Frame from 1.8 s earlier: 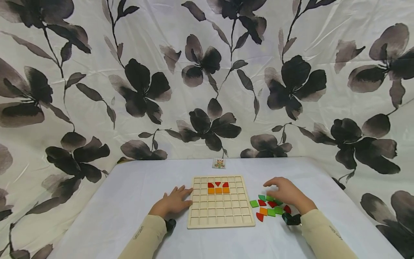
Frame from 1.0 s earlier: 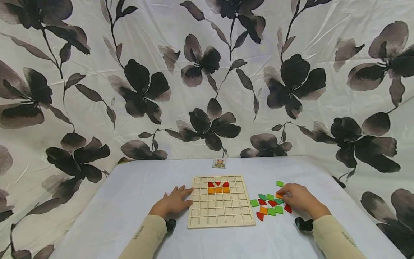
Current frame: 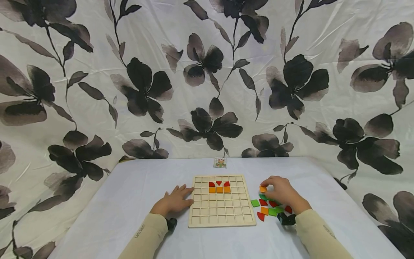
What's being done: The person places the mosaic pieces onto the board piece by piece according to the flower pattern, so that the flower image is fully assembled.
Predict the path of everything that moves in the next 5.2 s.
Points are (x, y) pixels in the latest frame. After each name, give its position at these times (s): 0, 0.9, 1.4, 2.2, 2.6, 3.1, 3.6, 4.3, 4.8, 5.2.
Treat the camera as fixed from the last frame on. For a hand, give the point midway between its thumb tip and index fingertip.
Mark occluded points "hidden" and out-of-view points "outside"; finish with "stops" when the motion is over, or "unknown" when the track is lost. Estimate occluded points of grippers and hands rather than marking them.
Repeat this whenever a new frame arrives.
orange square tile: (263, 189) (227, 196) (221, 197) stops
teal quarter-circle tile: (263, 196) (263, 196) (263, 196) (263, 196) (263, 196) (263, 196) (263, 196) (261, 196) (249, 190) (237, 192)
right hand: (255, 189) (221, 194) (215, 197) (214, 197) (220, 194) (242, 190) (256, 195) (256, 195) (241, 189) (231, 189)

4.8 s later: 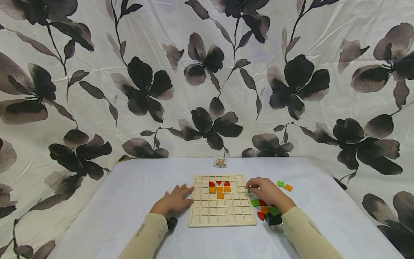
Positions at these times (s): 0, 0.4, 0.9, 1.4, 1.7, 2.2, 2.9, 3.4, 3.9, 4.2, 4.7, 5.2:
teal quarter-circle tile: (249, 190) (238, 191) (230, 194) stops
teal quarter-circle tile: (279, 202) (279, 202) (279, 202) (279, 202) (279, 202) (279, 202) (279, 202) (278, 201) (279, 201) (275, 197) (257, 192) (236, 189)
right hand: (241, 189) (232, 188) (223, 189) (221, 191) (221, 193) (227, 190) (261, 192) (272, 199) (272, 200) (269, 197) (251, 189) (230, 186)

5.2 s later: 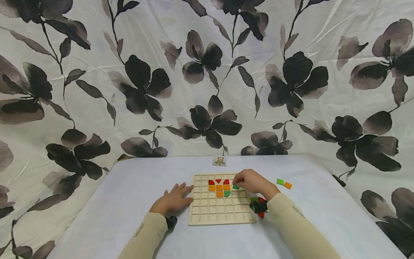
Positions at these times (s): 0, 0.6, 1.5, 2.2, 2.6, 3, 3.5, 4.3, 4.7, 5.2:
teal quarter-circle tile: (235, 187) (217, 192) (211, 194) stops
light green square tile: (270, 195) (270, 195) (270, 195) (270, 195) (270, 195) (270, 195) (270, 195) (272, 196) (271, 193) (250, 191)
right hand: (229, 184) (209, 188) (203, 192) (203, 194) (219, 188) (239, 186) (260, 192) (264, 197) (263, 194) (243, 191)

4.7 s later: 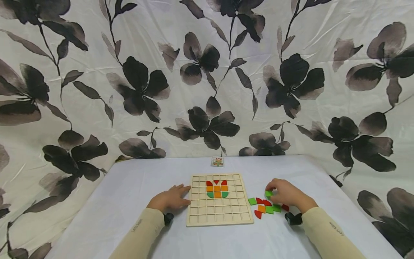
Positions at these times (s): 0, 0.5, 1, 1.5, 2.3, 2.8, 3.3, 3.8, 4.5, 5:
light green square tile: (268, 194) (248, 192) (230, 195) (221, 203) stops
right hand: (261, 195) (241, 192) (224, 194) (215, 201) (212, 202) (214, 201) (232, 195) (250, 196) (253, 201) (248, 195)

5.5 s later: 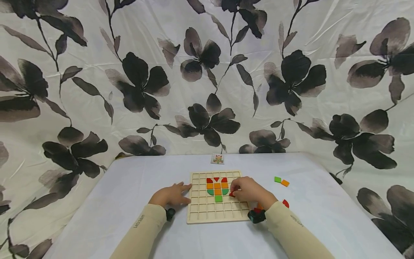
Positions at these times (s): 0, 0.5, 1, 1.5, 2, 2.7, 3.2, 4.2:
right hand: (226, 192) (219, 194) (218, 196) (221, 196) (229, 194) (254, 194) (260, 200) (255, 195)

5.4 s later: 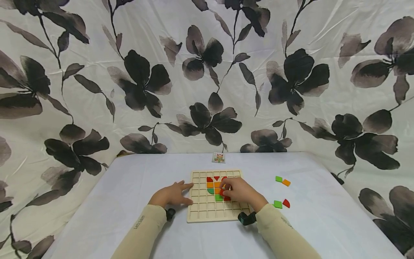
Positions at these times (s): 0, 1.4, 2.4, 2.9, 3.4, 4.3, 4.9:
red quarter-circle tile: (222, 192) (210, 198) stops
light green square tile: (253, 197) (253, 197) (253, 197) (253, 197) (253, 197) (253, 197) (242, 195)
right hand: (216, 190) (205, 198) (204, 197) (212, 193) (237, 192) (246, 197) (233, 195)

